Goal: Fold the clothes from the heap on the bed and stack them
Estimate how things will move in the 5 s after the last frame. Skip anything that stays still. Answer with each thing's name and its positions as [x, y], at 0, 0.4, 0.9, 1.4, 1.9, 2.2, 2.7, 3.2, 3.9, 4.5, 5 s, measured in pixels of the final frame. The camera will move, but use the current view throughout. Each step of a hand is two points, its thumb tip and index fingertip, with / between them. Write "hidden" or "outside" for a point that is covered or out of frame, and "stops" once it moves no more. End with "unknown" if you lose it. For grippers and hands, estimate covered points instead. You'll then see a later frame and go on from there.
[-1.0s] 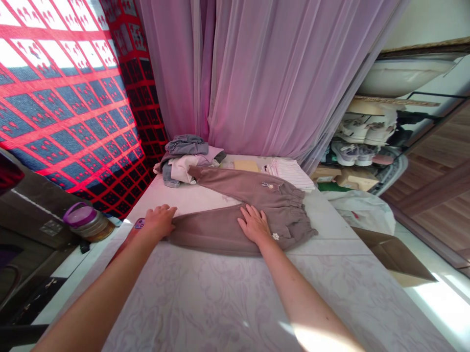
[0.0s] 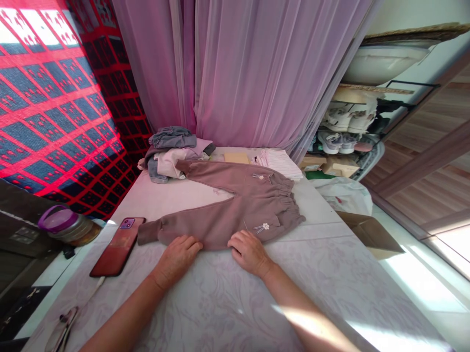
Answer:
left hand: [195, 247]/[201, 249] [196, 249]/[202, 247] [195, 248]/[201, 247] [197, 249]/[201, 247] [190, 243]/[194, 234] [178, 237]/[175, 223] [198, 244]/[200, 228] [195, 244]/[194, 227] [190, 238]/[188, 225] stops
right hand: [233, 246]/[227, 248] [218, 208]/[214, 208] [203, 201]/[200, 204] [186, 209]/[185, 210] [181, 204]/[180, 202] [193, 214]/[189, 210] [222, 223]/[222, 209] [256, 229]/[257, 214] [266, 227]/[268, 215] [265, 230]/[267, 218] [265, 232]/[267, 219]

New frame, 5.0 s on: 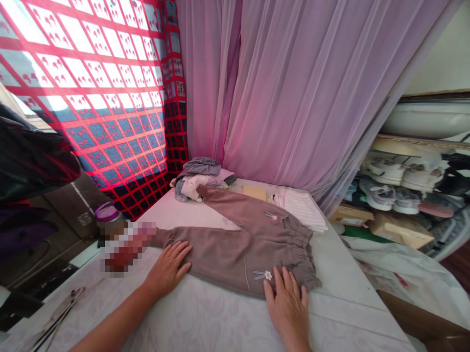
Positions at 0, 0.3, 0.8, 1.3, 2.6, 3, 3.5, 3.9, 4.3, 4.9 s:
brown jogger pants with flower decorations: [243, 238] [243, 238] [243, 238] [243, 238] [243, 238] [243, 238] [239, 238] [239, 238] [241, 238] [236, 250]
right hand: [268, 284]/[275, 270] [268, 283]/[275, 269] [271, 283]/[277, 270] [273, 282]/[279, 272] [271, 280]/[275, 268] [271, 281]/[274, 269] [277, 277]/[275, 268] [289, 224]/[290, 215] [280, 218]/[283, 213] [291, 276]/[281, 269]

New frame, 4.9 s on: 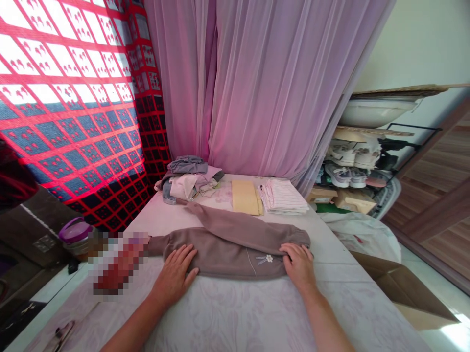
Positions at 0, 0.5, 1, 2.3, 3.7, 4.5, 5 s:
brown jogger pants with flower decorations: [235, 242] [234, 242] [233, 241] [236, 248] [237, 250] stops
left hand: [195, 269]/[197, 252] [190, 242]/[194, 230] [186, 230]/[190, 213] [172, 259]/[178, 254] [162, 253]/[164, 245] [195, 248]/[199, 238] [203, 259]/[205, 242]
right hand: [288, 254]/[279, 250] [286, 254]/[278, 246] [285, 253]/[276, 246] [303, 261]/[295, 252] [309, 270]/[296, 263] [301, 270]/[287, 253] [244, 226]/[234, 221]

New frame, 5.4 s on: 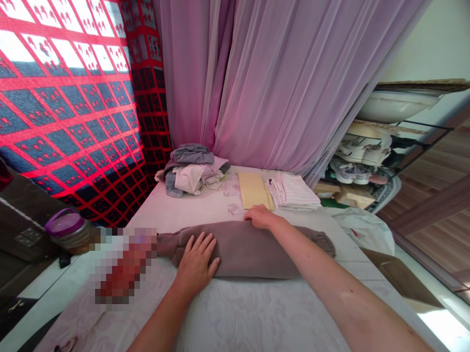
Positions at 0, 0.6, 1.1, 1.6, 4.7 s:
brown jogger pants with flower decorations: [246, 249] [245, 250] [244, 248] [241, 245] [258, 234]
left hand: [216, 259]/[218, 241] [216, 259]/[219, 242] [216, 259]/[219, 242] [216, 259]/[218, 242] [193, 216]/[186, 212]
right hand: [255, 222]/[245, 225] [258, 228]/[254, 228] [253, 223]/[252, 223] [256, 212]/[254, 210] [321, 230]/[324, 233]

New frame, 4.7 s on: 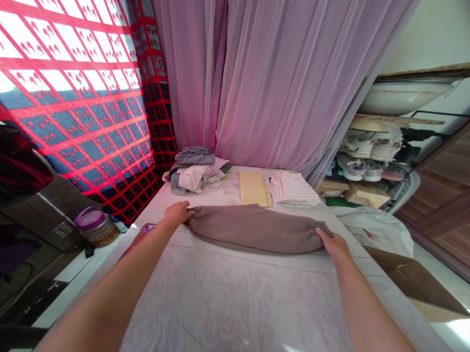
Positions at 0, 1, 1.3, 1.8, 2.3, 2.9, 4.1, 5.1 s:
left hand: [193, 210]/[188, 207] [192, 227]/[195, 230] [193, 227]/[195, 230] [210, 236]/[210, 237] [209, 232]/[212, 232] [207, 233]/[207, 236] [178, 223]/[178, 223] [182, 220]/[186, 212]
right hand: [318, 225]/[323, 229] [259, 245]/[255, 247] [260, 246]/[256, 247] [257, 246]/[253, 247] [257, 245]/[253, 241] [257, 247]/[252, 247] [254, 251]/[248, 250] [253, 252]/[248, 247]

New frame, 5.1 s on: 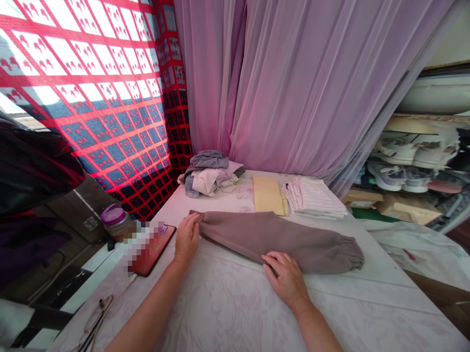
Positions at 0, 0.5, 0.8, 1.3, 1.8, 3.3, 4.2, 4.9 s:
left hand: [194, 223]/[198, 216] [227, 227]/[223, 218] [226, 230]/[222, 218] [226, 230]/[221, 218] [226, 230]/[222, 218] [227, 229]/[224, 218] [189, 226]/[191, 226] [187, 222]/[187, 226]

